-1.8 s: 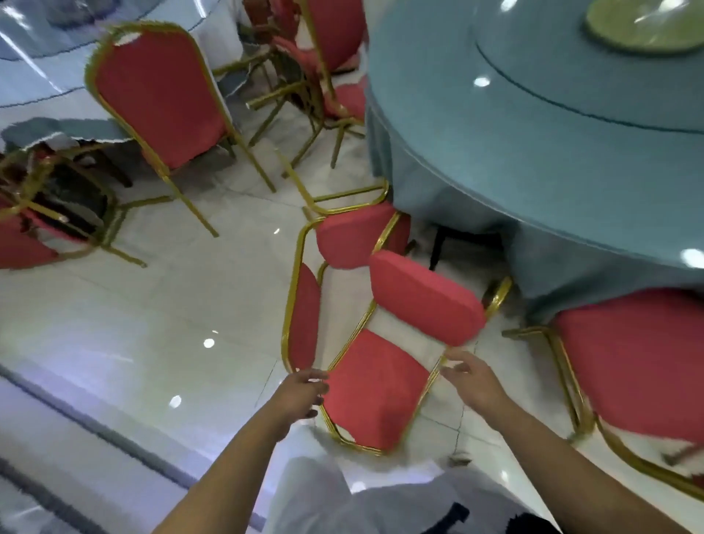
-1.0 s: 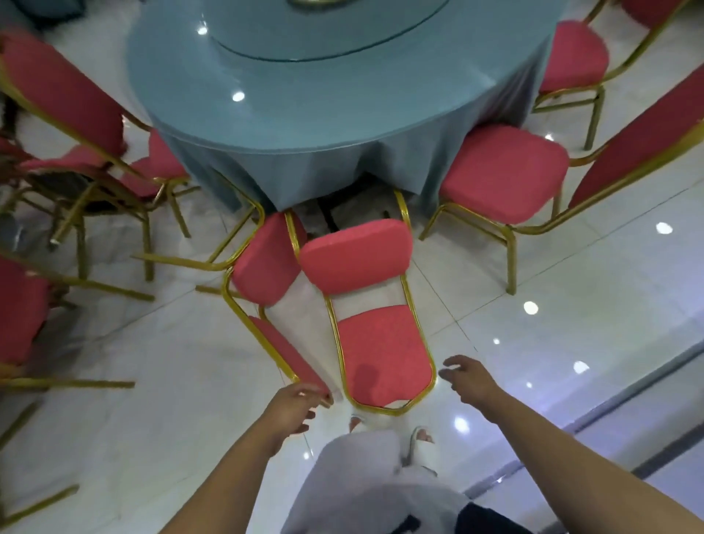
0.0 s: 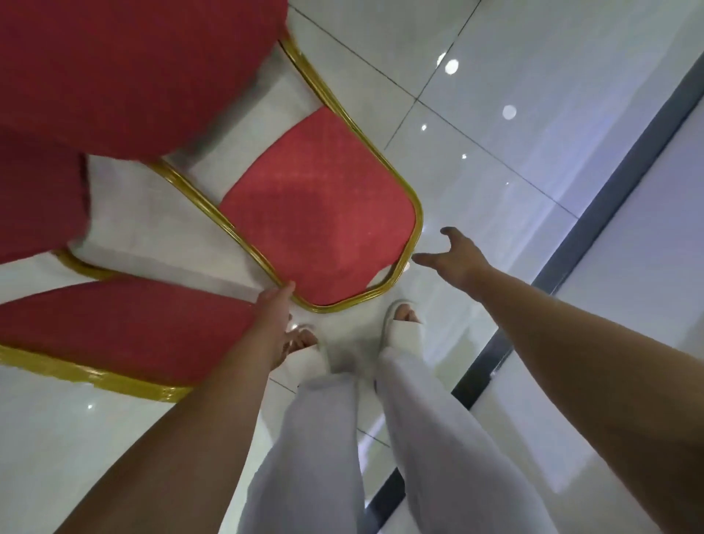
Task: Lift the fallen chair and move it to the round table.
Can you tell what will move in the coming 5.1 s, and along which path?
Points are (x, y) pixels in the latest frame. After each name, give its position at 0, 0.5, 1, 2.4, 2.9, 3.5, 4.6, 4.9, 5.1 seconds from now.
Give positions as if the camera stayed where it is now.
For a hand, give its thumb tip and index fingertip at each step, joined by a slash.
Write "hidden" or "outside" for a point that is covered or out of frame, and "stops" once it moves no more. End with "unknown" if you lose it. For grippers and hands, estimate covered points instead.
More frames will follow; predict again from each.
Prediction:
red chair with gold frame: (236, 143) (274, 169) (265, 125) outside stops
red chair with gold frame: (77, 264) (77, 264) (77, 264) (77, 264) (7, 222) (14, 223) outside outside outside
left hand: (294, 282)/(287, 288) (277, 259)/(275, 269) (291, 343)/(291, 343) outside (145, 472)/(165, 410) (134, 424)/(154, 399) unknown
right hand: (409, 254)/(439, 232) (388, 200)/(401, 200) (554, 198)/(579, 215) unknown

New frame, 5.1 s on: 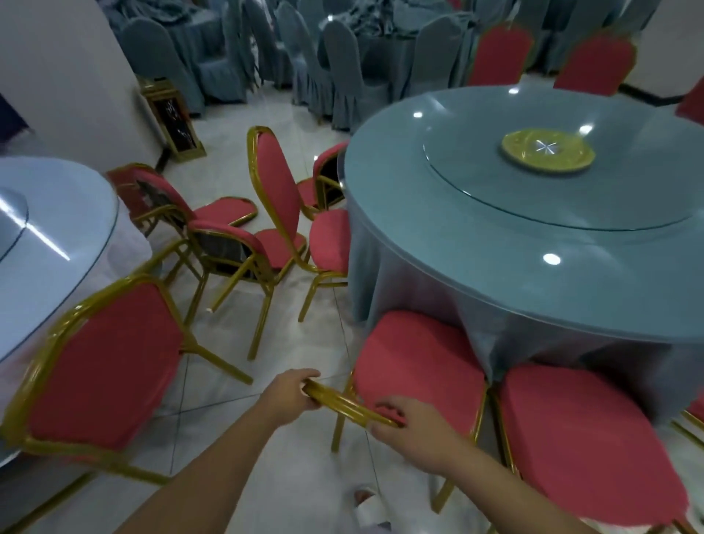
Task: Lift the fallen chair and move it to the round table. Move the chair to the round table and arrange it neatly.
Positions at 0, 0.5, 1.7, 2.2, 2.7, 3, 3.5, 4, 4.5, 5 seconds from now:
red chair with gold frame: (407, 380) (402, 375) (428, 417) stops
left hand: (318, 409)/(318, 377) (294, 380)/(302, 371) outside outside outside outside outside outside outside outside
right hand: (367, 424)/(365, 413) (349, 384)/(354, 386) outside outside outside outside outside outside outside outside

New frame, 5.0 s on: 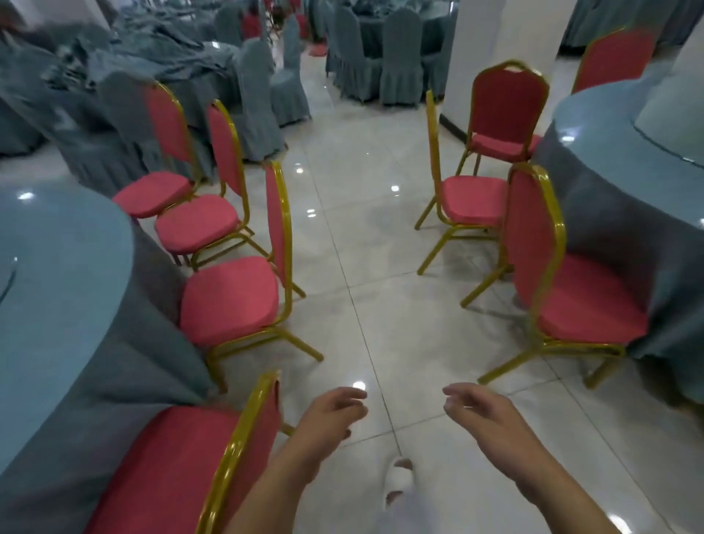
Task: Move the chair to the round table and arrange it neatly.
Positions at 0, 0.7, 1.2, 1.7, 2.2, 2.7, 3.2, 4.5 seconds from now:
left hand: (364, 411)/(369, 401) (361, 186)/(361, 185) (301, 147)/(298, 146) (259, 88)/(257, 87) (198, 65)/(192, 62) (139, 68)/(131, 68) (120, 79)/(113, 80) (47, 116)/(43, 118)
right hand: (446, 403)/(442, 395) (406, 177)/(404, 175) (315, 117)/(312, 116) (278, 78)/(276, 77) (202, 58)/(200, 57) (149, 55)/(146, 55) (103, 68)/(102, 69) (13, 111)/(13, 114)

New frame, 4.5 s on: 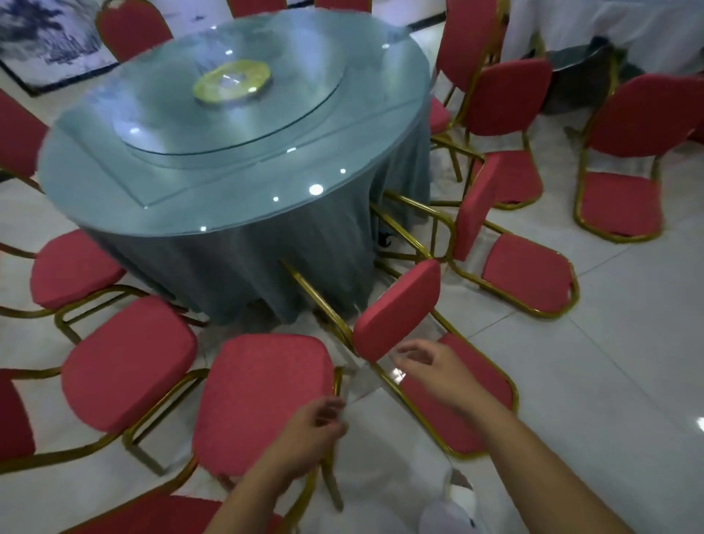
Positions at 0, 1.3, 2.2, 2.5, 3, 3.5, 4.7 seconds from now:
red chair with gold frame: (424, 347) (424, 347) (429, 359) (439, 354) (495, 324) (527, 306) (352, 385)
left hand: (344, 422)/(348, 403) (442, 401)/(445, 398) (450, 436)/(452, 443) (464, 441)/(469, 452) (507, 436)/(512, 446) (509, 382)/(523, 385) (690, 273)/(686, 278)
right hand: (394, 358)/(393, 350) (514, 342)/(521, 342) (474, 366)/(484, 371) (496, 360)/(508, 362) (569, 335)/(584, 333) (628, 260)/(631, 278) outside

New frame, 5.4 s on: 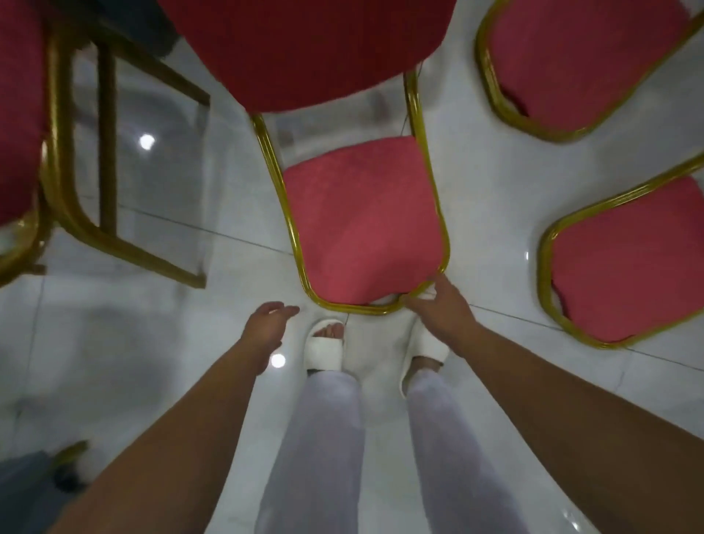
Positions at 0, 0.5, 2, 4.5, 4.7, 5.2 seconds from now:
red chair with gold frame: (343, 149) (347, 165) outside stops
red chair with gold frame: (627, 259) (627, 259) (627, 259) (620, 212) (667, 220) outside
left hand: (298, 307)/(288, 306) (310, 256)/(309, 264) unknown
right hand: (400, 296)/(415, 277) (414, 212)/(431, 218) unknown

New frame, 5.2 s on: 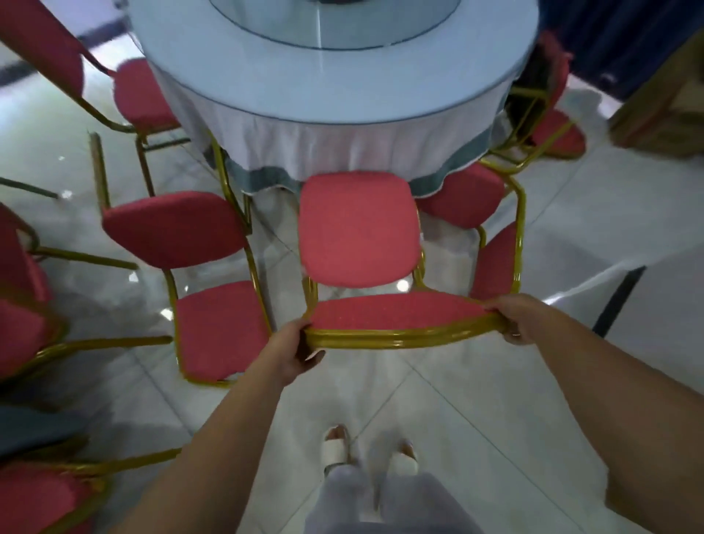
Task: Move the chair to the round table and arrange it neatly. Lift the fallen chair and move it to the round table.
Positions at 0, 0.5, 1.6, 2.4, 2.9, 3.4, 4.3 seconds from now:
red chair with gold frame: (374, 264) (386, 253) stops
red chair with gold frame: (198, 281) (198, 281) (198, 281) (200, 301) (136, 215) (97, 169) (100, 122)
left hand: (312, 322)/(313, 332) (254, 333)/(259, 337) (173, 371)/(169, 378) (163, 371)/(164, 370) (57, 307)/(53, 295) (2, 208)/(5, 198) (284, 323)/(292, 317)
right hand: (481, 305)/(490, 309) (302, 373)/(310, 361) (240, 322)/(260, 316) (249, 317)/(264, 320) (223, 264)/(228, 270) (166, 208)/(169, 226) (364, 343)/(367, 339)

